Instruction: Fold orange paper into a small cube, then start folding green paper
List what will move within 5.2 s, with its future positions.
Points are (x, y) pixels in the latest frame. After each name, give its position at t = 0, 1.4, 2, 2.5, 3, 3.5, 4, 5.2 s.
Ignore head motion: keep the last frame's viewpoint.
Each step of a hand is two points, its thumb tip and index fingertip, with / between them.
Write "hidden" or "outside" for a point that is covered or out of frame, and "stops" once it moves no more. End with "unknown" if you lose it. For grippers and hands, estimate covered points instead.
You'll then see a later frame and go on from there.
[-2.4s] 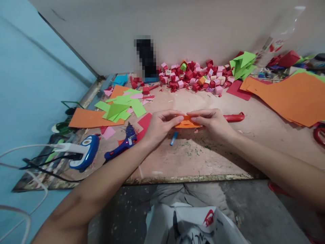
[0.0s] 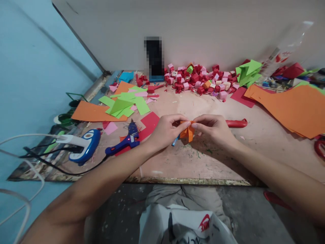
small folded orange paper: (187, 133) (185, 126) (187, 121) (190, 124) (185, 121) (184, 122) (186, 134) (186, 129)
left hand: (192, 123)/(193, 126) (186, 115)/(185, 119) (183, 113)/(181, 115) (189, 114)/(187, 118) (184, 111)/(183, 115) (187, 114)/(185, 119) (192, 126)/(189, 128) (189, 119)/(185, 123)
right hand: (190, 124)/(190, 126) (186, 131)/(186, 133) (194, 124)/(189, 130) (195, 117)/(191, 128) (188, 126)/(188, 131) (187, 129)/(188, 133) (186, 134)/(187, 139) (192, 127)/(193, 133)

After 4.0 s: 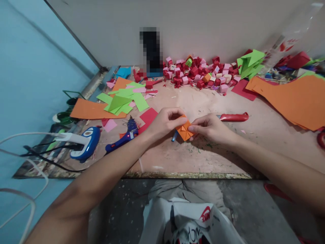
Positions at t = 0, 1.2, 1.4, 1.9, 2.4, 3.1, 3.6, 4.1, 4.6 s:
small folded orange paper: (185, 129) (185, 125) (184, 123) (186, 120) (190, 118) (190, 119) (191, 117) (190, 120) (193, 120)
left hand: (191, 120)/(188, 123) (188, 114)/(184, 118) (187, 112)/(184, 116) (187, 110)/(186, 113) (187, 114)/(186, 108) (185, 111)/(184, 112) (184, 108)/(182, 111) (185, 110)/(183, 110) (191, 118)/(189, 122)
right hand: (185, 129)/(186, 134) (191, 121)/(192, 128) (191, 120)/(192, 126) (192, 115)/(192, 121) (192, 114)/(192, 119) (191, 117)/(190, 106) (190, 120)/(189, 107) (189, 121)/(187, 118) (191, 116)/(190, 118)

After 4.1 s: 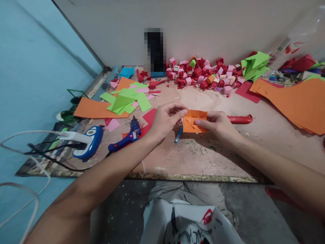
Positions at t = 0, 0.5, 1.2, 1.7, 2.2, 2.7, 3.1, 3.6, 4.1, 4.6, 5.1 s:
small folded orange paper: (194, 121) (198, 122) (195, 120) (194, 120) (193, 122) (192, 125) (193, 127) (192, 127) (191, 122) (193, 119) (195, 114)
left hand: (189, 111)/(187, 111) (196, 119)/(193, 123) (194, 117)/(191, 115) (186, 109)/(191, 112) (197, 120)/(194, 117) (194, 120)/(194, 121) (195, 121)/(192, 125) (194, 119)/(192, 124) (193, 114)/(188, 120) (192, 124)/(194, 115) (192, 116)/(192, 114)
right hand: (193, 122)/(191, 119) (196, 117)/(194, 119) (197, 120)/(195, 119) (200, 120)/(192, 116) (194, 120)/(191, 123) (191, 124)/(190, 127) (192, 124)/(190, 128) (192, 123)/(191, 129) (193, 120)/(193, 127) (196, 115)/(194, 120) (197, 118)/(193, 117)

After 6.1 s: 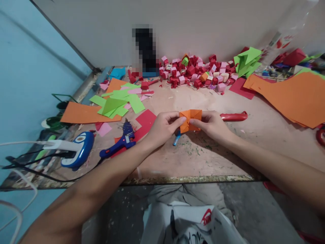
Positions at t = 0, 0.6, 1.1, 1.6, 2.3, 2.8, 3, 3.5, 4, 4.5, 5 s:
left hand: (188, 119)/(188, 126) (189, 122)/(191, 123) (187, 121)/(186, 120) (187, 122)/(187, 124) (186, 120)/(181, 118) (187, 123)/(184, 109) (189, 122)/(186, 125) (190, 124)/(189, 128) (186, 117)/(185, 117) (186, 117)/(185, 114) (185, 117)/(182, 110)

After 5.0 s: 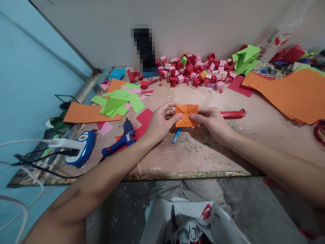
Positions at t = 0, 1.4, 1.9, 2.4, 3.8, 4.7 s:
small folded orange paper: (186, 115) (187, 113) (188, 111) (180, 109) (184, 107) (186, 118)
left hand: (184, 115)/(181, 108) (174, 115)/(174, 116) (177, 108)/(172, 106) (179, 110)/(178, 110) (178, 107)/(178, 107) (185, 114)/(185, 113)
right hand: (189, 115)/(187, 116) (190, 115)/(186, 113) (192, 112)/(190, 112) (198, 106)/(195, 104) (201, 106)/(205, 107) (189, 116)/(187, 113)

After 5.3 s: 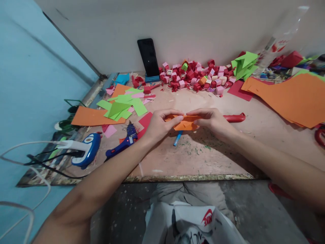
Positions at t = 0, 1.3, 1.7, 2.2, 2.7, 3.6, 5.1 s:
small folded orange paper: (185, 123) (187, 127) (187, 127) (185, 122) (177, 118) (185, 127) (190, 127)
left hand: (184, 117)/(184, 116) (185, 119)/(183, 123) (184, 119)/(181, 122) (185, 118)/(179, 113) (175, 108)/(168, 100) (189, 121)/(187, 122) (192, 128)/(192, 128)
right hand: (192, 124)/(186, 115) (187, 123)/(189, 129) (187, 123)/(190, 129) (187, 122)/(188, 126) (184, 125)/(187, 129) (184, 126)/(187, 129) (194, 109)/(195, 116)

